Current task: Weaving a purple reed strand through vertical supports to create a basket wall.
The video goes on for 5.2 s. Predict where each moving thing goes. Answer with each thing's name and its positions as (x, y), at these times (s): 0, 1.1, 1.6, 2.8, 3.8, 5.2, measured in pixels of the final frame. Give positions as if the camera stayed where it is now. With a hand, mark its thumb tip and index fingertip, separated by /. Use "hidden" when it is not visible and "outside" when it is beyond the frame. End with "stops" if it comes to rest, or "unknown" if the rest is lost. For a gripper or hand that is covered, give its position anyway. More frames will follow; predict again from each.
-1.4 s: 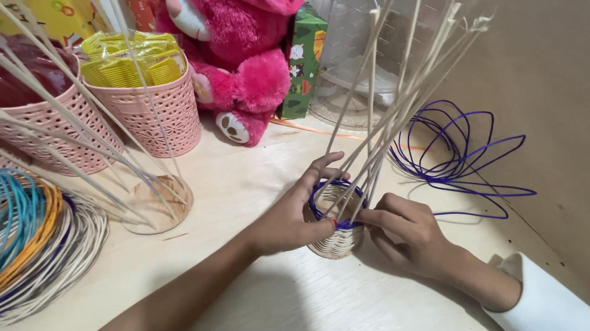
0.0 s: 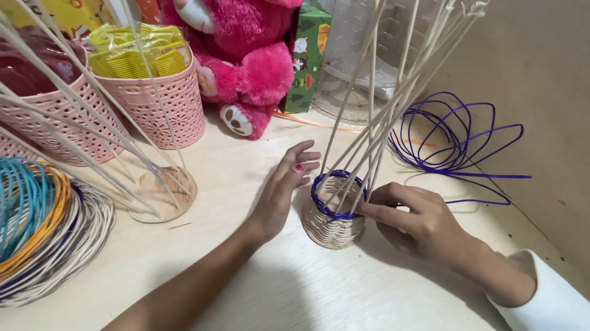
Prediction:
small woven basket with upright spokes: (336, 210) (336, 200) (320, 200) (322, 200) (343, 200) (348, 190)
coiled purple reed strand: (447, 147) (447, 147) (447, 147) (447, 147) (447, 147) (473, 180)
left hand: (304, 167)/(314, 144) (368, 213)/(375, 171) (404, 255)/(374, 160) (397, 270)/(337, 173) (388, 210)/(387, 142) (350, 207)/(408, 128)
right hand: (382, 207)/(360, 209) (376, 220)/(350, 207) (368, 228)/(341, 220) (363, 223)/(337, 206) (363, 220)/(338, 200) outside/(513, 50)

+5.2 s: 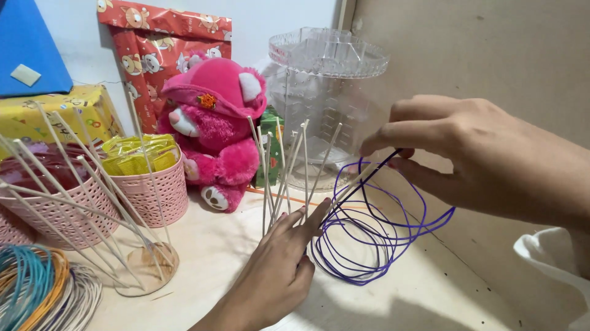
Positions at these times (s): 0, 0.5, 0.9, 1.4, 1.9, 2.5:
small woven basket with upright spokes: (297, 246) (299, 253) (284, 247) (285, 254) (274, 255) (276, 255)
coiled purple reed strand: (373, 230) (371, 229) (361, 248) (369, 239) (369, 249) (369, 249)
left hand: (301, 260)/(331, 198) (312, 252)/(320, 216) (295, 236)/(304, 216) (281, 240)/(297, 205) (253, 247)/(244, 215) (273, 242)/(269, 219)
right hand: (394, 161)/(360, 157) (382, 148)/(363, 150) (384, 241)/(379, 241) (316, 235)/(302, 221) (320, 242)/(294, 238) (319, 246)/(290, 244)

